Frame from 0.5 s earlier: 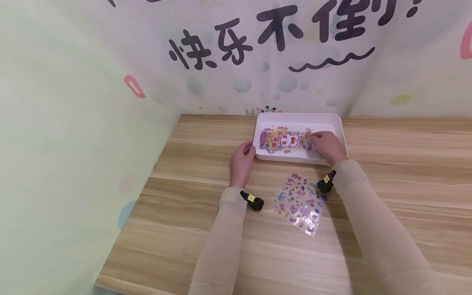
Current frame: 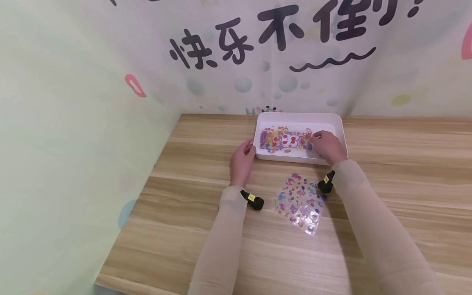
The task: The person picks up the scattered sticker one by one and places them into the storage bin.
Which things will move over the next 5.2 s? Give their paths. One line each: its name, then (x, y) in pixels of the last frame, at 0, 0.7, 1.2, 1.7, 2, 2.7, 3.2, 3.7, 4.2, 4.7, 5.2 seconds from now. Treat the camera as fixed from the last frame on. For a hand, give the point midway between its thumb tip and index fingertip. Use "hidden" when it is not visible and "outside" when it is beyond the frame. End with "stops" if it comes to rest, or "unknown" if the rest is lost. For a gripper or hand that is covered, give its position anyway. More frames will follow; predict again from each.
right hand: (312, 137) (313, 135) (313, 124) (313, 132) (318, 140) (323, 162) (321, 172) (319, 192) (318, 199) (318, 198) (317, 192)

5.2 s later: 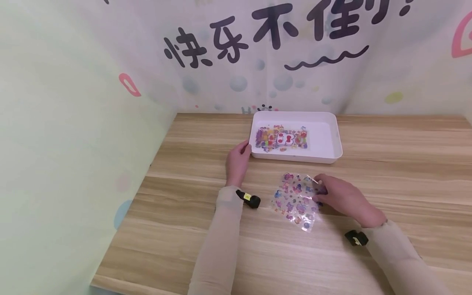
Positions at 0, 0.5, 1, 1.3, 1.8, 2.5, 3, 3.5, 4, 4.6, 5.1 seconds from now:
clear sheet of small pink and purple stickers: (299, 194) (303, 192) (309, 191) (315, 189) (325, 187) (337, 178) (336, 171) (332, 157) (324, 141) (315, 134) (306, 129)
right hand: (313, 190) (321, 185) (329, 184) (333, 180) (343, 174) (359, 170) (361, 167) (355, 158) (349, 147) (332, 141) (321, 136)

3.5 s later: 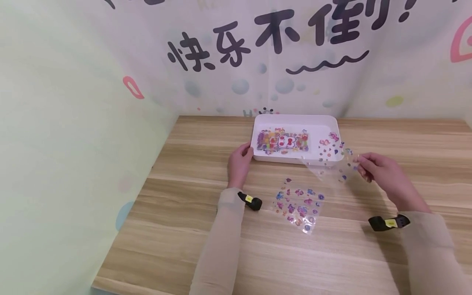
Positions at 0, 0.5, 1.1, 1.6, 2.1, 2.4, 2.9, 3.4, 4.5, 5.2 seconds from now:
clear sheet of small pink and purple stickers: (333, 160) (325, 144) (316, 137) (307, 131) (291, 127) (281, 127) (279, 128) (277, 132) (275, 137) (275, 140)
right hand: (356, 160) (350, 149) (333, 144) (322, 139) (305, 135) (296, 134) (291, 136) (289, 138) (285, 145) (284, 147)

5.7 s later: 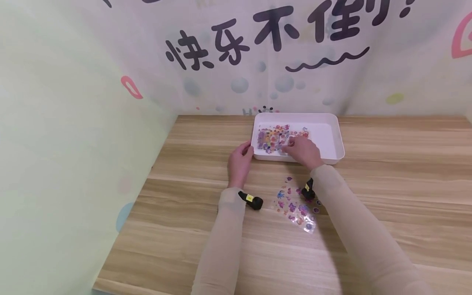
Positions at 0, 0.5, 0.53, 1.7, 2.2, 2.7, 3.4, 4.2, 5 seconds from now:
right hand: (284, 150) (287, 144) (288, 144) (291, 140) (298, 145) (303, 161) (301, 165) (293, 180) (290, 188)

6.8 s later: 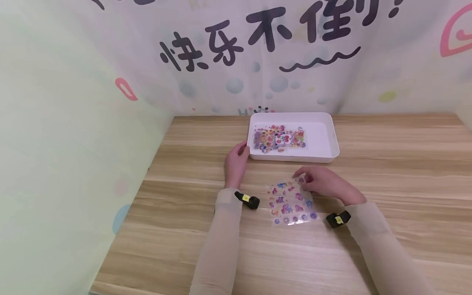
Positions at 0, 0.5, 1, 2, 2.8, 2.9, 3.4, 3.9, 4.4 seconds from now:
clear sheet of purple and blue stickers: (291, 202) (292, 206) (290, 207) (297, 182) (308, 151) (310, 149) (316, 139) (314, 137) (311, 136)
right hand: (297, 181) (297, 184) (296, 184) (314, 166) (334, 147) (336, 146) (342, 143) (339, 143) (334, 143)

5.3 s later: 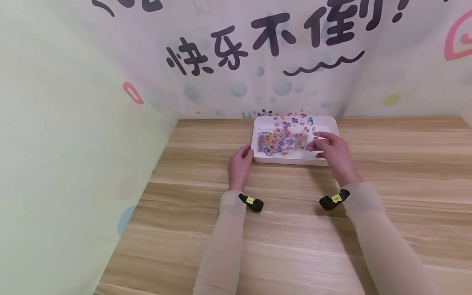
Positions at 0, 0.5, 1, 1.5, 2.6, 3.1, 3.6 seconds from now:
clear sheet of purple and blue stickers: (292, 132) (284, 131) (278, 131) (276, 133) (274, 140) stops
right hand: (313, 136) (302, 134) (294, 134) (291, 136) (285, 145) (284, 147) (285, 152)

